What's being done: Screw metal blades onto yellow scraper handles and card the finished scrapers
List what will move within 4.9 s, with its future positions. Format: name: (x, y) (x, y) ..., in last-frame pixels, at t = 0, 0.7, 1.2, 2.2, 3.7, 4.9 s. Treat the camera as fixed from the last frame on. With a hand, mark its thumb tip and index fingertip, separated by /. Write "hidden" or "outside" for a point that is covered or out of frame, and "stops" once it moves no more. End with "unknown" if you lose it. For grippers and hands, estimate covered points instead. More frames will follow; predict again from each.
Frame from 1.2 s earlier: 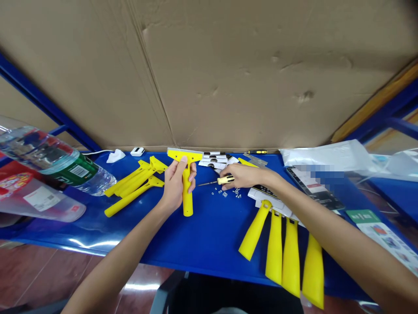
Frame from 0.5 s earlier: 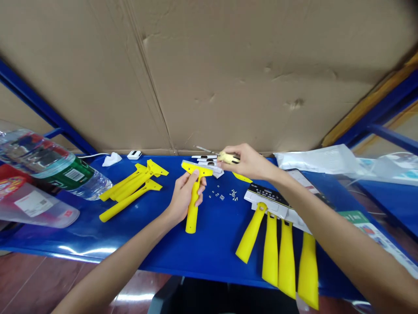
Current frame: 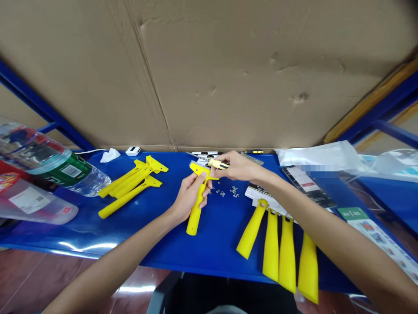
yellow scraper with metal blade: (199, 194) (199, 193) (193, 186) (204, 205) (207, 181) (186, 177)
cream and black screwdriver: (215, 163) (221, 156) (218, 174) (212, 165) (226, 147) (230, 176)
left hand: (211, 173)/(211, 180) (209, 171)/(208, 180) (196, 164)/(197, 177) (224, 185)/(218, 194) (211, 187)/(223, 175) (191, 169)/(191, 152)
right hand: (211, 177)/(214, 175) (214, 169)/(218, 167) (218, 184)/(221, 184) (214, 178)/(214, 178) (218, 162)/(227, 161) (232, 189)/(233, 183)

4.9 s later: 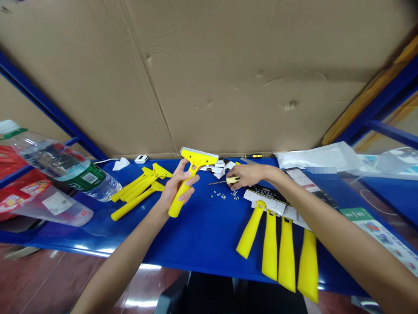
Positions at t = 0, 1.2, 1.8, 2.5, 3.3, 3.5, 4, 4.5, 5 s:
yellow scraper with metal blade: (187, 181) (196, 187) (195, 185) (197, 187) (179, 173) (180, 173) (182, 173) (183, 174) (197, 185)
cream and black screwdriver: (230, 180) (221, 159) (223, 158) (223, 160) (228, 183) (229, 185) (231, 185) (233, 187) (239, 152)
left hand: (191, 173)/(191, 158) (203, 178)/(203, 165) (202, 177)/(202, 165) (205, 180)/(203, 168) (183, 165)/(180, 153) (183, 165)/(180, 152) (186, 166)/(182, 153) (187, 166)/(183, 154) (205, 178)/(202, 167)
right hand: (232, 191)/(233, 186) (212, 170)/(214, 167) (217, 167)/(219, 167) (219, 172)/(221, 170) (231, 197)/(234, 190) (233, 196)/(233, 195) (237, 199)/(236, 196) (236, 203)/(239, 198) (231, 167)/(233, 166)

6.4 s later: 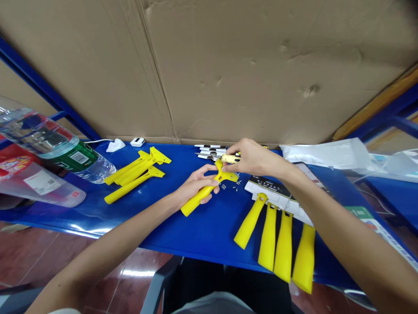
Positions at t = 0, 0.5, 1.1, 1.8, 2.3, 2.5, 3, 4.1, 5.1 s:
yellow scraper with metal blade: (208, 188) (206, 187) (187, 166) (184, 164) (186, 165) (188, 166) (186, 164) (190, 168) (194, 173)
cream and black screwdriver: (226, 158) (228, 153) (249, 115) (240, 136) (233, 139) (235, 138) (231, 136) (231, 139) (236, 138)
left hand: (221, 183)/(219, 170) (219, 182)/(217, 170) (193, 158)/(191, 144) (192, 156)/(187, 142) (195, 156)/(189, 143) (197, 158)/(191, 145) (195, 156)/(189, 144) (199, 159)/(193, 147) (202, 164)/(199, 153)
right hand: (223, 168)/(230, 168) (220, 170)/(227, 165) (250, 123)/(244, 115) (240, 141)/(233, 140) (234, 148)/(223, 136) (232, 143)/(228, 137) (228, 146)/(224, 131) (225, 148)/(214, 123) (226, 147)/(219, 120)

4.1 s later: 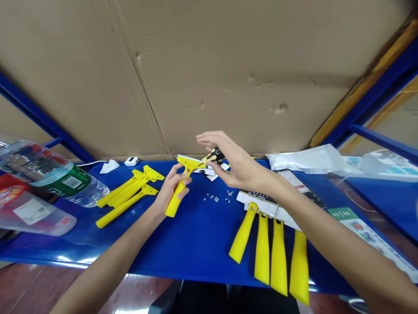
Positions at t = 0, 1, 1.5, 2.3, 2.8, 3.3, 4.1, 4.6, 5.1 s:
yellow scraper with metal blade: (181, 184) (186, 188) (186, 189) (187, 190) (187, 191) (185, 189) (181, 183) (182, 186) (183, 187)
cream and black screwdriver: (212, 157) (217, 155) (217, 153) (214, 153) (214, 156) (213, 157) (211, 150) (207, 156) (202, 162)
left hand: (189, 175)/(184, 164) (193, 179)/(190, 168) (193, 179)/(192, 168) (195, 181)/(193, 170) (194, 181)/(192, 170) (191, 179)/(190, 168) (188, 175)/(182, 165) (190, 176)/(184, 166) (190, 177)/(185, 168)
right hand: (208, 165)/(196, 145) (210, 163)/(201, 141) (210, 160)/(204, 141) (207, 166)/(202, 142) (207, 170)/(207, 154) (209, 165)/(210, 155) (209, 156)/(213, 149) (206, 162)/(207, 155) (207, 168)/(199, 163)

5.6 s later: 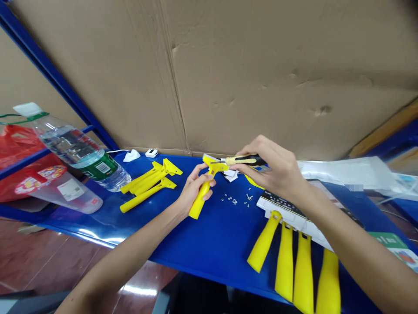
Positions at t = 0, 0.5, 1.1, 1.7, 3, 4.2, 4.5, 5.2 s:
yellow scraper with metal blade: (205, 186) (206, 185) (206, 186) (210, 189) (209, 190) (204, 184) (200, 177) (175, 164)
cream and black screwdriver: (240, 160) (238, 160) (238, 162) (243, 158) (244, 162) (241, 161) (240, 175) (228, 152)
left hand: (215, 177)/(208, 166) (216, 177)/(209, 166) (216, 178)/(210, 167) (219, 182)/(215, 170) (218, 181)/(213, 170) (214, 174)/(201, 167) (209, 170)/(193, 161) (180, 156)/(173, 146)
right hand: (236, 168)/(235, 155) (233, 173)/(231, 150) (235, 171)/(231, 155) (235, 170)/(238, 151) (236, 169)/(237, 156) (232, 157)/(246, 159) (233, 178)/(236, 174) (222, 163)/(228, 160)

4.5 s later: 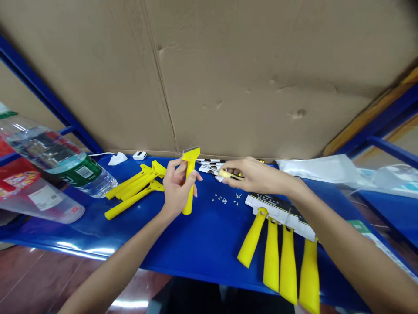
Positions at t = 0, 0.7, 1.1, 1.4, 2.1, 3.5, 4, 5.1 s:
yellow scraper with metal blade: (189, 178) (163, 166) (165, 165) (162, 144) (207, 105) (248, 142) (237, 174) (243, 199)
cream and black screwdriver: (228, 174) (218, 153) (225, 147) (243, 140) (257, 135) (301, 110) (281, 121) (274, 157)
black and white packaging card: hidden (210, 160) (204, 150) (215, 133) (220, 144) (246, 106) (252, 140) (262, 177)
left hand: (199, 170)/(183, 163) (168, 158)/(161, 147) (166, 151)/(164, 147) (162, 123)/(158, 120) (203, 86)/(195, 82) (241, 108)/(226, 95) (258, 142)/(261, 141) (259, 179)/(254, 191)
right hand: (221, 177)/(225, 174) (211, 164)/(217, 161) (213, 157)/(216, 147) (231, 144)/(232, 147) (232, 147)/(244, 146) (277, 102)/(279, 107) (254, 136)/(252, 131) (263, 175)/(284, 171)

